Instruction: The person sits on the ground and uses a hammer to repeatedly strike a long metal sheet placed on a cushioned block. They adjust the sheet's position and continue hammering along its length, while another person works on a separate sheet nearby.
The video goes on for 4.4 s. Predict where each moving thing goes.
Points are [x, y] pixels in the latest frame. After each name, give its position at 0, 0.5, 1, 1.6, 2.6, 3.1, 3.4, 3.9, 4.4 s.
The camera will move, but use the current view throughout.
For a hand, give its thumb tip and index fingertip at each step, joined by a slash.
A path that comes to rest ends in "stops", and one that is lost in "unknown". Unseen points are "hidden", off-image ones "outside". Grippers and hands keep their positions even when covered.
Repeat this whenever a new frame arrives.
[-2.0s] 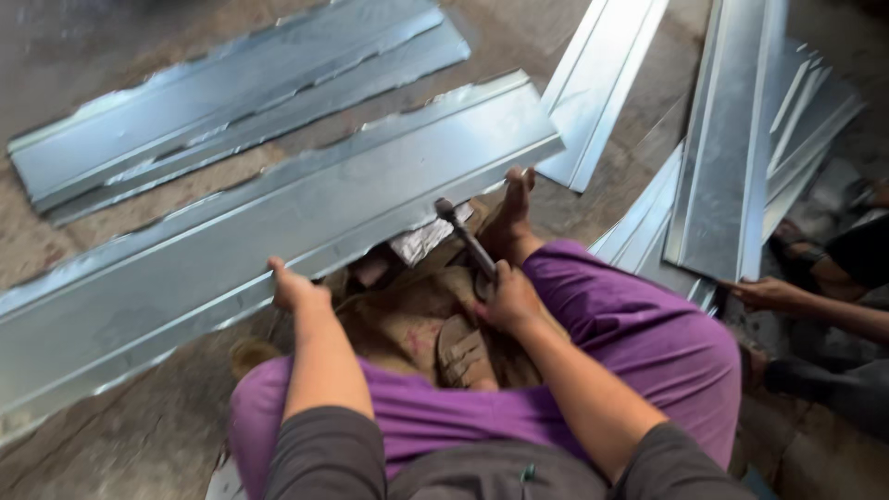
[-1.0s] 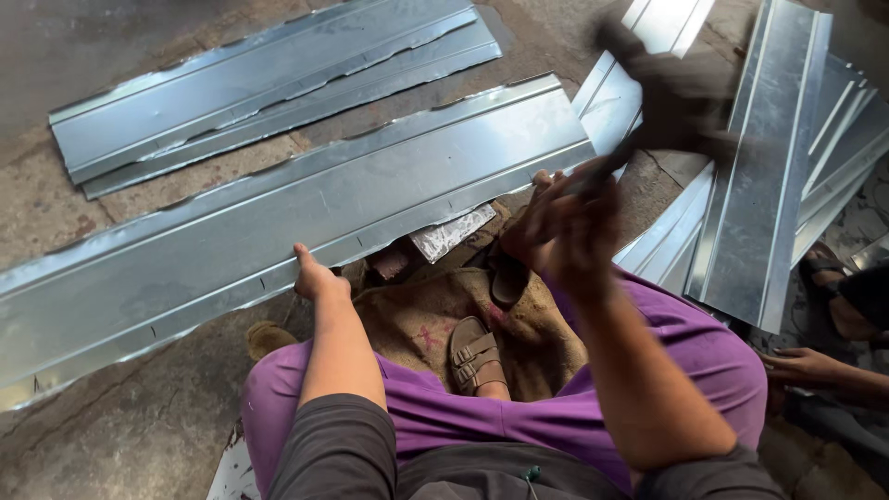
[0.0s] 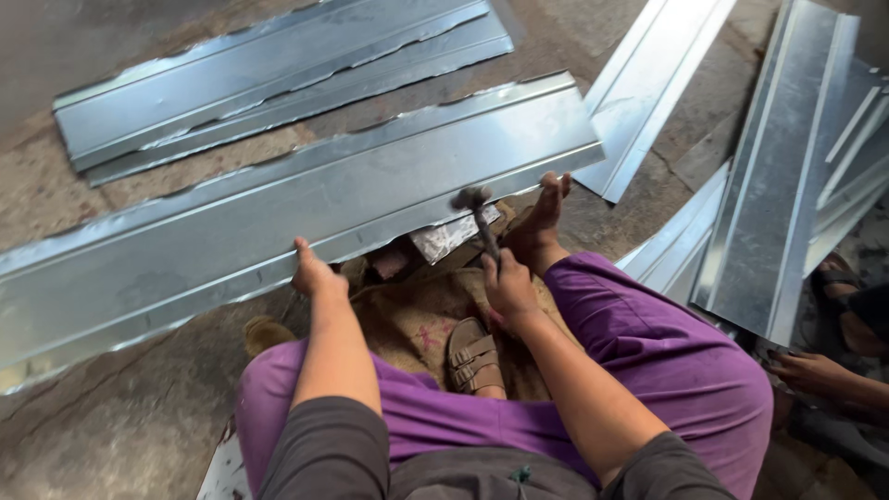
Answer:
hammer: [486, 233] [496, 227] [495, 249] [490, 264] [487, 250] [474, 275] stops
long metal sheet with crimped edges: [294, 222] [297, 221] [313, 216] [271, 197] [310, 111] stops
long shiny metal sheet: [653, 76] [653, 76] [653, 76] [653, 76] [653, 76] [653, 76] [653, 76] [653, 76] [667, 48]
left hand: [296, 234]/[307, 243] [297, 235]/[306, 243] [293, 243]/[303, 233] [300, 216]/[291, 197] [396, 233]/[394, 233] [459, 237]/[445, 218] [455, 248]/[440, 226] stops
right hand: [488, 247]/[496, 247] [496, 251]/[506, 253] [492, 271]/[499, 284] [489, 286]/[496, 299] [478, 279]/[494, 249] [510, 222]/[514, 210] [621, 190]/[615, 195] [621, 196]/[594, 214] [629, 186]/[610, 195]

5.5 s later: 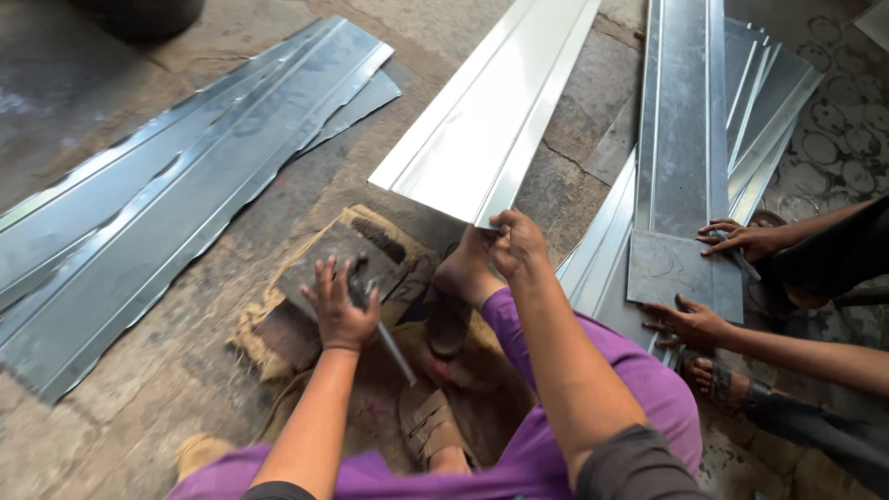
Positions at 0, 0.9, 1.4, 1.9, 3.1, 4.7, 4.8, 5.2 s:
hammer: [388, 337] [388, 337] [384, 304] [451, 356] [489, 300] [608, 283] [603, 334] [418, 273]
long shiny metal sheet: [497, 90] [441, 179] [367, 190] [357, 203] [414, 170] [405, 180] stops
left hand: [376, 289]/[348, 258] [336, 209]/[337, 229] [239, 288]/[258, 309] [264, 294]/[279, 312] [271, 272]/[261, 294] stops
right hand: [496, 216]/[493, 206] [490, 290]/[483, 272] [389, 331]/[408, 306] [468, 373]/[472, 381] [498, 332]/[497, 337] [606, 275]/[586, 243] [632, 324]/[591, 276] [457, 306]/[463, 308]

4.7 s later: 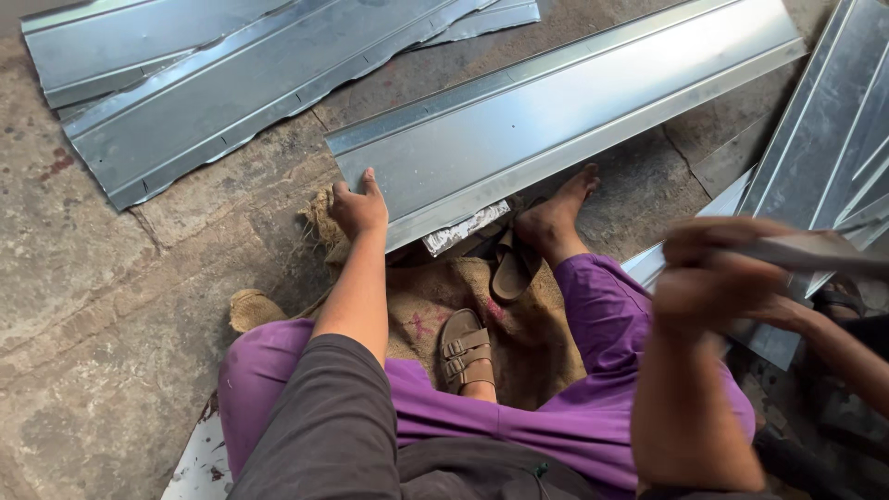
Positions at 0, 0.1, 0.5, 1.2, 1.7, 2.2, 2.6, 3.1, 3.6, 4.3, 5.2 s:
hammer: [820, 258] [820, 299] [528, 213] [623, 195] [532, 213] [528, 229] [519, 243] [513, 231] [524, 252] [539, 236] [553, 234]
long shiny metal sheet: [569, 111] [571, 111] [562, 115] [565, 120] [565, 118] [569, 119] [566, 114] [565, 119] [574, 110] [565, 124] [570, 179]
left hand: [369, 171]/[354, 189] [371, 170]/[354, 189] [367, 168]/[352, 188] [366, 164]/[353, 186] [362, 164]/[349, 186] [364, 162]/[353, 184] [365, 163]/[354, 185] [365, 163]/[354, 185] [368, 163]/[355, 185] [367, 163]/[361, 191] [378, 232]/[345, 241]
right hand: [754, 268]/[734, 234] [774, 320]/[740, 263] [542, 261]/[545, 265] [588, 239]/[582, 247] [542, 252]/[542, 258] [534, 264]/[536, 270] [523, 271]/[529, 271] [518, 264]/[524, 268] [516, 282]/[525, 286] [536, 266]/[539, 257] [555, 263]/[556, 277]

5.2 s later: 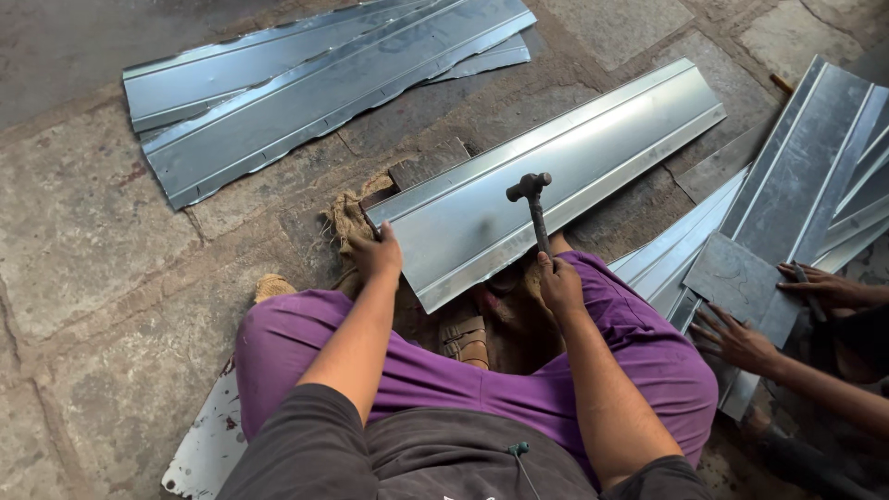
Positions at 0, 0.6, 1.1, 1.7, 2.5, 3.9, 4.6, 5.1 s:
hammer: [538, 222] [533, 199] [659, 228] [659, 234] [488, 212] [547, 150] [608, 190] [557, 162]
long shiny metal sheet: [553, 178] [569, 167] [570, 174] [561, 181] [571, 184] [580, 179] [575, 186] [573, 188]
left hand: [384, 224]/[356, 233] [417, 172]/[378, 162] [418, 178]/[391, 211] [416, 177]/[391, 209] [415, 179]/[389, 204] [411, 176]/[395, 198] [407, 178]/[397, 204] [404, 177]/[396, 207]
right hand: [543, 253]/[545, 269] [536, 235]/[539, 253] [603, 226]/[588, 218] [589, 235]/[571, 229] [494, 232]/[500, 233] [535, 199]/[531, 206] [577, 204]/[582, 203] [534, 208]/[530, 219]

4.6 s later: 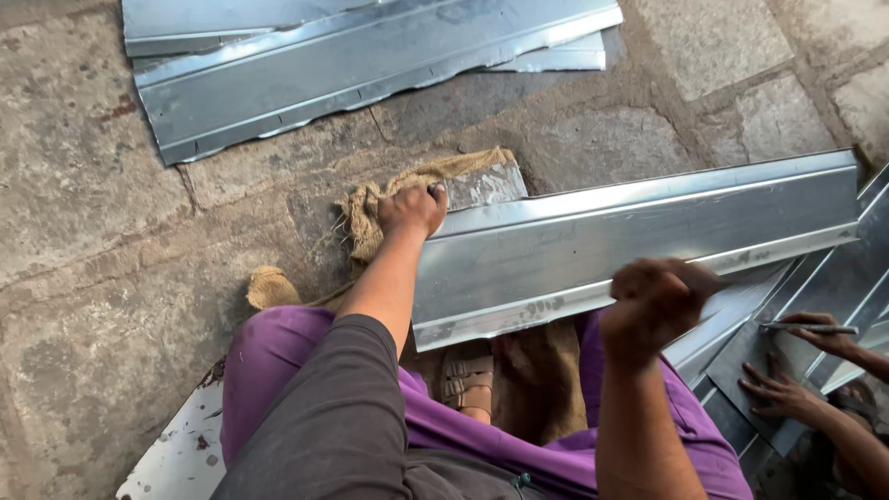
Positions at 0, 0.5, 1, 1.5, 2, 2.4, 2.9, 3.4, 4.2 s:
hammer: [688, 282] [625, 220] [574, 205] [558, 222] [572, 237] [533, 242] [537, 237] [561, 229] [570, 231]
long shiny metal sheet: [632, 243] [630, 246] [627, 246] [627, 248] [623, 245] [629, 248] [643, 238] [586, 257] [588, 246]
left hand: [441, 190]/[423, 214] [438, 189]/[422, 218] [435, 191]/[419, 215] [436, 190]/[422, 214] [436, 193]/[419, 209] [440, 191]/[423, 210] [444, 192]/[422, 196] [436, 196]/[393, 194] [384, 198]/[354, 202]
right hand: [644, 288]/[650, 287] [583, 266]/[576, 277] [566, 266]/[562, 266] [549, 275]/[552, 278] [553, 274]/[562, 278] [540, 280]/[551, 283] [538, 280]/[547, 286] [555, 270]/[559, 283] [563, 271]/[563, 282]

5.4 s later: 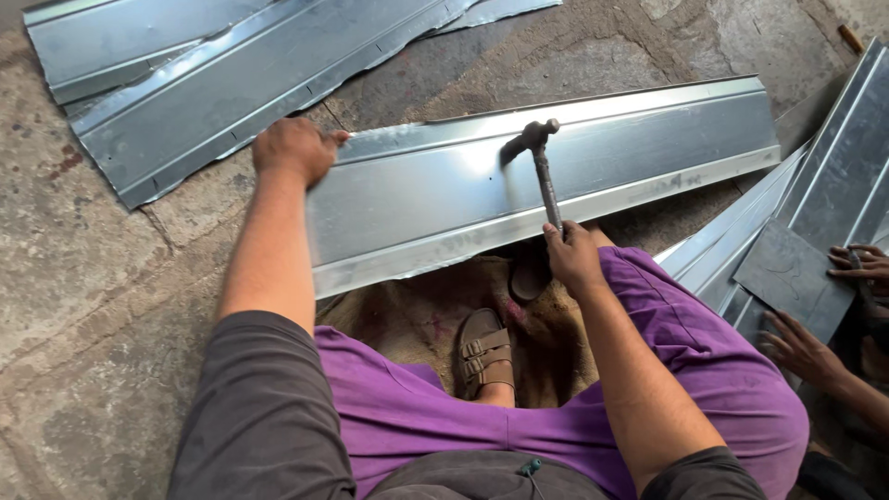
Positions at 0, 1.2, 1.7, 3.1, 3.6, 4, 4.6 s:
hammer: [546, 183] [504, 194] [500, 196] [567, 177] [500, 248] [856, 321] [828, 286]
long shiny metal sheet: [535, 178] [510, 154] [502, 144] [508, 133] [506, 141] [511, 147] [523, 148]
left hand: [349, 133]/[314, 148] [260, 169]/[242, 179] [438, 242]/[415, 177] [422, 242]/[419, 188] stops
right hand: [545, 224]/[549, 230] [519, 244]/[531, 241] [505, 239]/[517, 236] [557, 229]/[556, 243] [518, 273]/[515, 275] [837, 334]/[810, 277] [809, 313]/[743, 254]

